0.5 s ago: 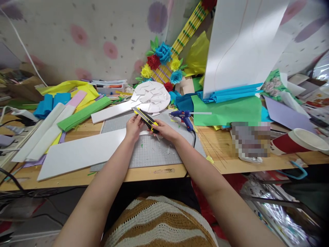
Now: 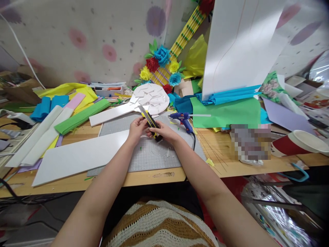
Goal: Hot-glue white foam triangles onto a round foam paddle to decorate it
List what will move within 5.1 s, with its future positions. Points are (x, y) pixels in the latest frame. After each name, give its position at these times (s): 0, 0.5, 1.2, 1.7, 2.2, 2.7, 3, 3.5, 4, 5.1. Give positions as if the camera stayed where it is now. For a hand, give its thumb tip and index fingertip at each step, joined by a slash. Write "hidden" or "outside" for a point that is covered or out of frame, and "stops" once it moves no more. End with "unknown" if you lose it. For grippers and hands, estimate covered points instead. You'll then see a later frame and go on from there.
yellow and black utility knife: (152, 124) (160, 124) (157, 121) (157, 122) (168, 128) (171, 122) (160, 113) (158, 114) (159, 117) (156, 118)
long white foam board with curved edge: (91, 152) (96, 151) (103, 143) (100, 144) (100, 145) (97, 150) (99, 151) (98, 151) (96, 153) (101, 142)
left hand: (149, 118)/(147, 118) (143, 134)/(141, 127) (145, 131)/(143, 123) (146, 131)/(144, 126) (145, 131)/(144, 126) (144, 132)/(143, 125) (147, 136)/(146, 126) (146, 136)/(146, 129) (148, 137)/(145, 124) (148, 134)/(147, 125)
right hand: (147, 127)/(150, 125) (159, 127)/(159, 123) (158, 125)/(156, 121) (160, 123)/(158, 122) (170, 130)/(168, 127) (172, 130)/(172, 122) (159, 121)/(162, 115) (159, 125)/(158, 114) (155, 123)/(157, 116) (158, 122)/(158, 117)

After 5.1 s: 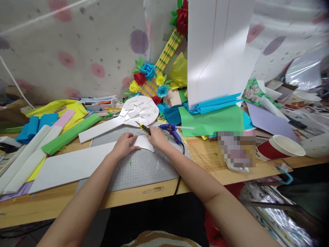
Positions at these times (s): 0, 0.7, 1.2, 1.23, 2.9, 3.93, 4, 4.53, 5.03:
yellow and black utility knife: (147, 130) (145, 136) (156, 141) (156, 141) (154, 136) stops
bunch of thin white foam strips: (97, 99) (97, 99) (97, 99) (97, 99) (99, 96) (120, 116) (119, 115) hidden hidden
left hand: (140, 147)/(138, 138) (138, 145)/(136, 140) (137, 145)/(135, 140) (137, 145)/(135, 140) (102, 98)/(100, 96) (123, 124)/(121, 128) (123, 123)/(121, 127) unknown
right hand: (148, 135)/(148, 129) (148, 137)/(145, 135) (159, 143)/(155, 140) (160, 143)/(156, 140) (151, 137)/(151, 134) stops

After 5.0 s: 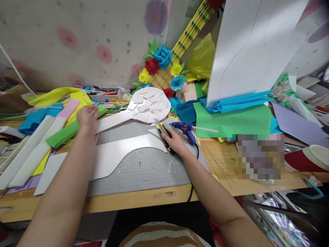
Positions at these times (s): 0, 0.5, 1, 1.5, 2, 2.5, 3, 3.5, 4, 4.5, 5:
yellow and black utility knife: (164, 134) (167, 132) (144, 131) (149, 136) (166, 147) (169, 134) (168, 138) (170, 131) (161, 133) (160, 137) (159, 138)
long white foam board with curved edge: (100, 159) (92, 167) (90, 171) (90, 170) (89, 170) (83, 169) (85, 168) (84, 168) stops
white foam triangle: hidden hidden hidden hidden hidden (145, 136) (145, 135) (150, 130) (151, 137) stops
left hand: (91, 105)/(92, 103) (141, 142)/(138, 134) (138, 139)/(135, 134) (138, 139)/(136, 135) (138, 139)/(136, 136) (137, 141)/(132, 130) (143, 143)/(137, 131) (144, 147)/(139, 136) (142, 140)/(142, 132) (149, 139)/(147, 136) (148, 138)/(147, 136)
right hand: (161, 134)/(160, 132) (165, 134)/(166, 127) (145, 134)/(142, 127) (154, 139)/(147, 132) (170, 152)/(162, 142) (171, 140)/(170, 130) (150, 134)/(150, 134) (153, 129)/(151, 126) (160, 138)/(160, 131) (165, 140)/(163, 134) (164, 141)/(157, 136)

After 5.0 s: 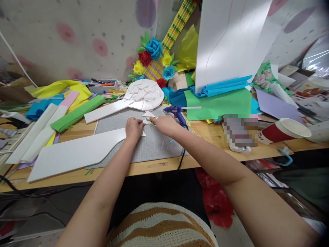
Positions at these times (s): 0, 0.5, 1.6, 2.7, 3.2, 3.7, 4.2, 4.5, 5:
yellow and black utility knife: (153, 120) (163, 124) (151, 111) (155, 117) (154, 118) (164, 120) (145, 124) (142, 122) (153, 129)
long white foam board with curved edge: (86, 150) (86, 150) (86, 150) (86, 150) (86, 150) (86, 150) (90, 147) stops
white foam triangle: (146, 121) (148, 121) (148, 119) (148, 117) (148, 118) (143, 113) hidden hidden hidden
left hand: (143, 123)/(143, 122) (143, 122)/(144, 121) (144, 122)/(146, 121) (147, 120)/(146, 119) (147, 120)/(145, 120) (142, 116)/(143, 110) (133, 133)/(134, 127) stops
right hand: (156, 122)/(151, 120) (165, 125)/(162, 119) (153, 118)/(154, 112) (158, 119)/(156, 118) (158, 119)/(156, 119) (167, 123)/(165, 118) (149, 126)/(145, 121) (146, 123)/(141, 121) (157, 131)/(150, 125)

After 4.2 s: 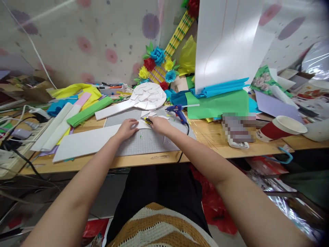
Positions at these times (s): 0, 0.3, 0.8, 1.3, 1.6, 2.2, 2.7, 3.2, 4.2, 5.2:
yellow and black utility knife: (149, 121) (146, 119) (156, 126) (158, 115) (152, 117) (153, 113) (151, 111) (153, 111) (151, 122) (159, 117)
long white foam board with curved edge: (100, 140) (99, 138) (101, 139) (99, 145) (101, 142) (105, 149) (107, 148) (107, 151) (104, 154) (107, 133)
left hand: (138, 129)/(138, 124) (139, 128)/(139, 125) (139, 127)/(139, 125) (142, 130)/(141, 121) (144, 131)/(142, 121) (145, 126)/(140, 119) (146, 126)/(141, 120) (146, 125)/(139, 118) (142, 126)/(141, 125) (146, 122)/(145, 112)
right hand: (152, 123)/(149, 119) (149, 120)/(145, 118) (160, 127)/(153, 123) (154, 118)/(156, 110) (147, 121)/(149, 113) (156, 117)/(155, 112) (151, 116)/(153, 111) (153, 115)/(152, 108) (153, 123)/(149, 120) (150, 116)/(152, 113)

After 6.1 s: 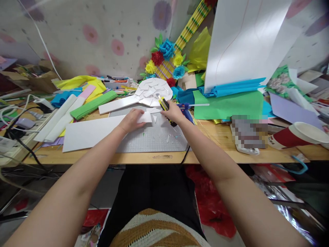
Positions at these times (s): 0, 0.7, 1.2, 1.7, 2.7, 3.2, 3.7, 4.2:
yellow and black utility knife: (166, 108) (153, 118) (149, 118) (164, 126) (167, 119) (164, 117) (149, 116) (146, 116)
long white foam board with curved edge: (105, 130) (107, 128) (107, 128) (108, 128) (110, 126) (113, 133) (112, 134) (111, 135)
left hand: (145, 123)/(147, 114) (140, 127)/(140, 121) (139, 126)/(138, 121) (138, 126)/(138, 121) (141, 127)/(143, 119) (146, 122)/(143, 117) (140, 126)/(135, 120) (141, 127)/(136, 121)
right hand: (161, 112)/(163, 105) (154, 121)/(150, 115) (151, 121)/(147, 116) (167, 127)/(162, 121) (153, 108)/(151, 110) (167, 122)/(167, 114) (151, 119)/(150, 114) (149, 120)/(148, 117)

